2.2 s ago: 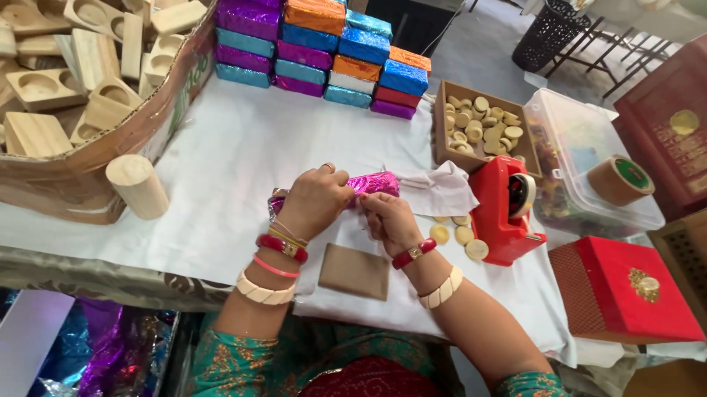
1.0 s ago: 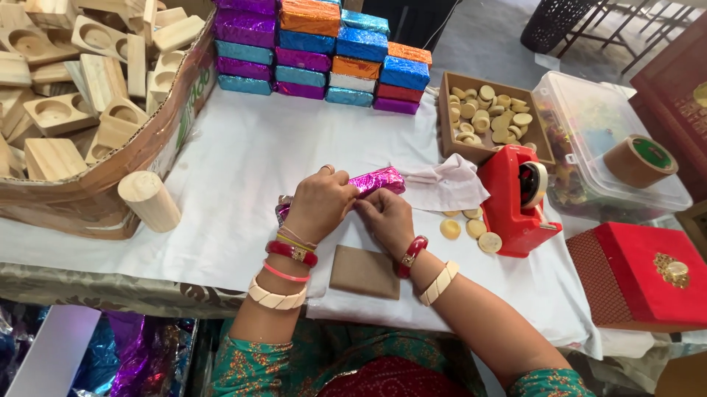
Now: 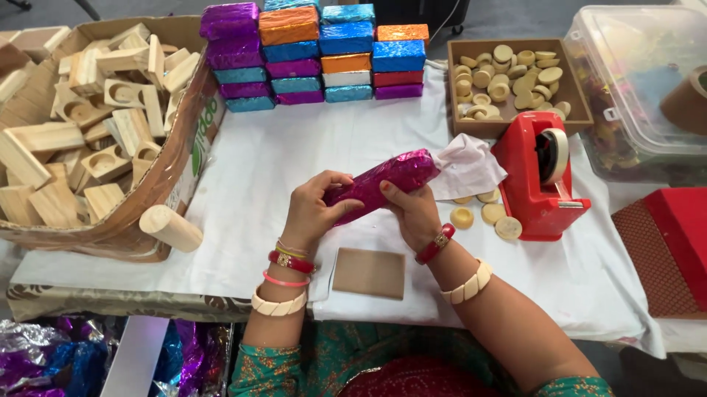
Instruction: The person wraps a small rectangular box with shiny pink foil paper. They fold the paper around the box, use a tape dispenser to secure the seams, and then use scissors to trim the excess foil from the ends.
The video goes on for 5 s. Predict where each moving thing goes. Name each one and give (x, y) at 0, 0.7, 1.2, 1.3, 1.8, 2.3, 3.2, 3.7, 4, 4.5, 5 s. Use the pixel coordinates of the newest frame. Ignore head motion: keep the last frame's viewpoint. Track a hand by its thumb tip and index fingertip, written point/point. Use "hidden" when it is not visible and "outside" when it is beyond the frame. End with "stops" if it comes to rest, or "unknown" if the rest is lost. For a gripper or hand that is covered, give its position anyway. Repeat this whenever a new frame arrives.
box wrapped in pink foil: (373, 186) (394, 174) (368, 201) (365, 194) (390, 189) (383, 189) (386, 199) (389, 194) (378, 191) (373, 203) (370, 215)
left hand: (361, 203)/(349, 182) (321, 186)/(315, 190) (370, 222)/(364, 168) (371, 217)/(352, 160) (380, 226)/(367, 176) (367, 210)/(355, 180) (376, 231)/(372, 192) (373, 230)/(377, 199) (365, 213)/(366, 193) (362, 213)/(342, 187) (381, 223)/(366, 193)
right hand: (386, 183)/(384, 172) (412, 172)/(410, 151) (392, 194)/(390, 151) (391, 194)/(389, 155) (421, 183)/(411, 159) (415, 167)/(417, 143) (432, 175)/(426, 161) (415, 194)/(398, 151) (470, 145)/(459, 130) (608, 177)/(613, 167) (588, 191)/(579, 190)

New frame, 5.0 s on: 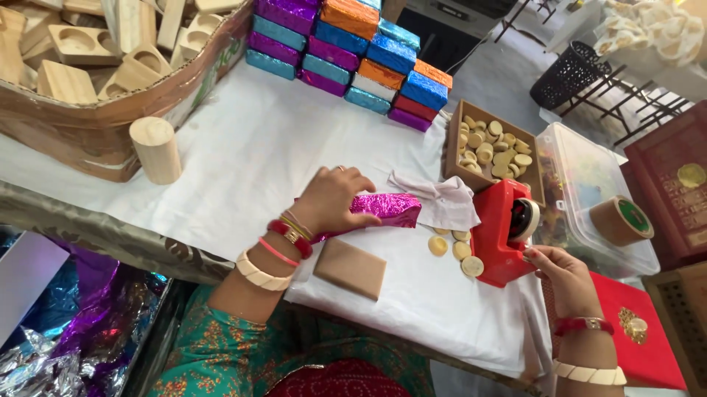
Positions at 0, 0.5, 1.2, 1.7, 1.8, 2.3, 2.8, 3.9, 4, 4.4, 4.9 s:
box wrapped in pink foil: (370, 211) (378, 213) (376, 209) (379, 211) (380, 209) (403, 199) (401, 206) (390, 194) (387, 192) (383, 187) (378, 208)
left hand: (380, 221)/(371, 190) (372, 227)/(370, 194) (385, 237)/(371, 194) (391, 234)/(381, 190) (391, 228)/(380, 190) (403, 209)/(394, 182) (403, 210)/(394, 189) (387, 184)/(390, 170) (392, 201)/(385, 160) (389, 206)/(389, 170) (356, 164)/(332, 136)
right hand: (536, 252)/(528, 250) (571, 263)/(562, 259) (542, 276)/(537, 282) (525, 279)/(523, 284) (522, 281)/(521, 288) (449, 242)/(440, 238) (425, 221)/(417, 225) (415, 229)/(423, 208) (395, 240)/(409, 203) (389, 250)/(425, 190) (401, 242)/(413, 206)

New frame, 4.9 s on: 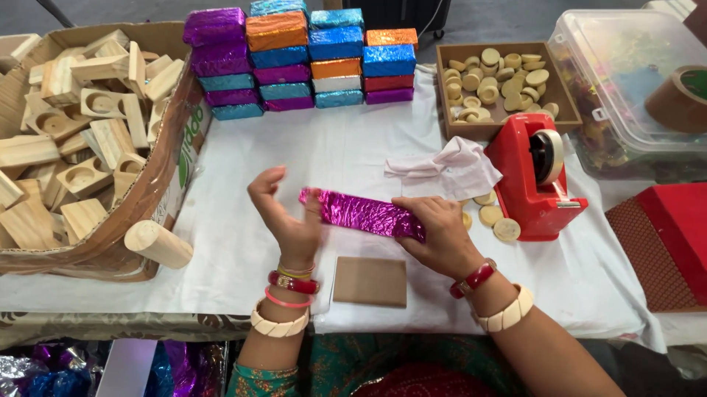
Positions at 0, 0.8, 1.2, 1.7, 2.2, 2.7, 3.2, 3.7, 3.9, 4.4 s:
left hand: (316, 186)/(281, 171) (372, 239)/(363, 183) (382, 242)/(371, 194) (381, 244)/(376, 198) (384, 240)/(372, 199) (386, 241)/(372, 201) (384, 243)/(371, 205) stops
right hand: (399, 238)/(396, 200) (412, 218)/(424, 203) (517, 202)/(523, 202) (590, 195)/(575, 192) (583, 199)/(578, 200) (611, 203)/(608, 205) (595, 224)/(591, 231) (567, 232)/(569, 239) (500, 253)/(498, 251) (391, 244)/(398, 241)

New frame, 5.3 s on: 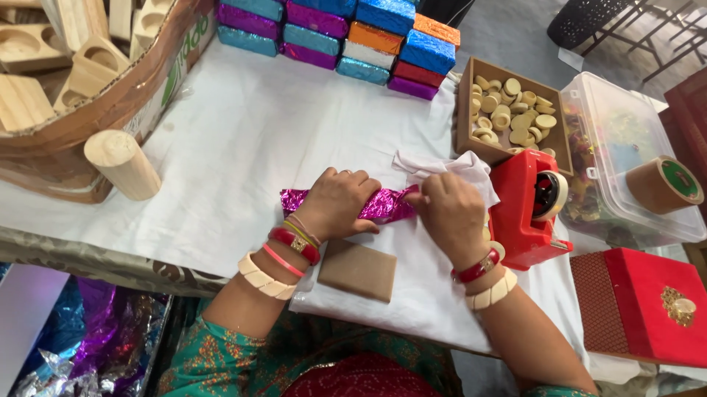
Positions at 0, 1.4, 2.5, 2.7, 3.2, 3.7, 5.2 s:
box wrapped in pink foil: (365, 204) (406, 178) (405, 185) (402, 189) (413, 191) (408, 195) (415, 174)
left hand: (377, 233)/(374, 192) (399, 177)/(395, 154) (404, 187)/(402, 164) (401, 186)/(401, 169) (406, 198)/(403, 163) (403, 209)/(409, 155) (409, 174)/(420, 147)
right hand: (407, 192)/(429, 193) (421, 186)/(446, 164) (410, 190)/(424, 165) (410, 194)/(424, 168) (434, 190)/(434, 164) (475, 211)/(471, 189) (460, 194)/(471, 193)

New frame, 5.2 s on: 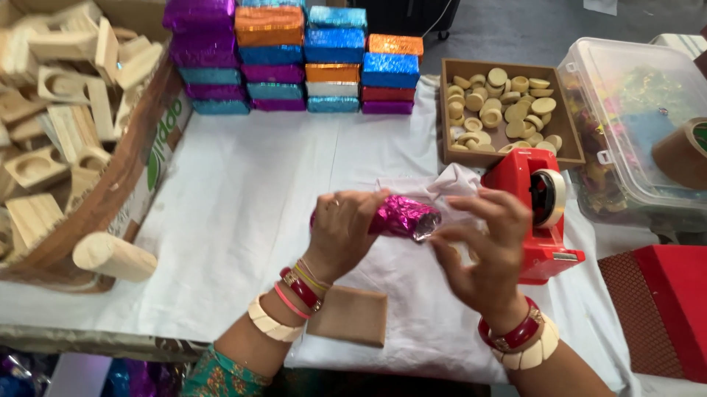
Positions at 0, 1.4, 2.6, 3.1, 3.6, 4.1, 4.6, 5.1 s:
box wrapped in pink foil: (389, 217) (320, 194) (316, 224) (310, 223) (294, 230) (293, 230) (297, 237) (309, 222)
pale pink cloth: (444, 193) (396, 271) stops
blue-handled scissors: hidden (453, 198) (453, 198) (453, 198) (449, 209) (429, 209) (440, 205) (425, 213)
left hand: (387, 215)/(384, 192) (299, 161)/(311, 150) (330, 184)/(329, 182) (355, 237)/(318, 182) (350, 219)/(334, 194) (350, 201)/(355, 194) (353, 188)/(354, 189) (352, 230)/(334, 181)
right hand: (430, 236)/(442, 233) (422, 263)/(410, 267) (411, 239)/(403, 211) (480, 217)/(465, 196) (467, 214)/(452, 195) (445, 213)/(442, 205) (462, 215)/(447, 189) (422, 233)/(422, 210)

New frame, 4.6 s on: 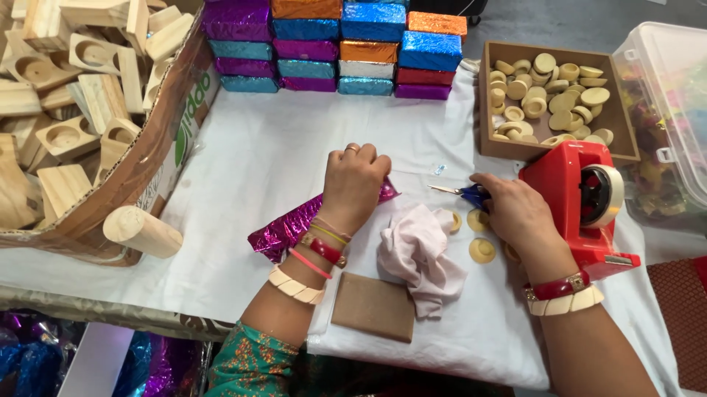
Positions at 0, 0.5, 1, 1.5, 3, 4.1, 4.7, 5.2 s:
box wrapped in pink foil: (315, 218) (327, 204) (337, 201) (364, 218) (400, 224) (381, 230) stops
blue-handled scissors: (466, 193) (456, 202) (430, 212) (423, 232) (486, 205) (439, 227) (433, 234) (434, 236)
left hand: (376, 171)/(377, 171) (372, 215)/(356, 162) (370, 186)/(365, 162) (373, 188)/(381, 180) (396, 188)/(403, 159) (417, 234)/(403, 170) (395, 257)/(394, 159) (349, 255)/(384, 150)
right hand: (488, 205)/(474, 177) (449, 223)/(451, 199) (432, 241)/(429, 209) (425, 266)/(431, 218) (489, 245)/(499, 197) (421, 270)/(421, 216) stops

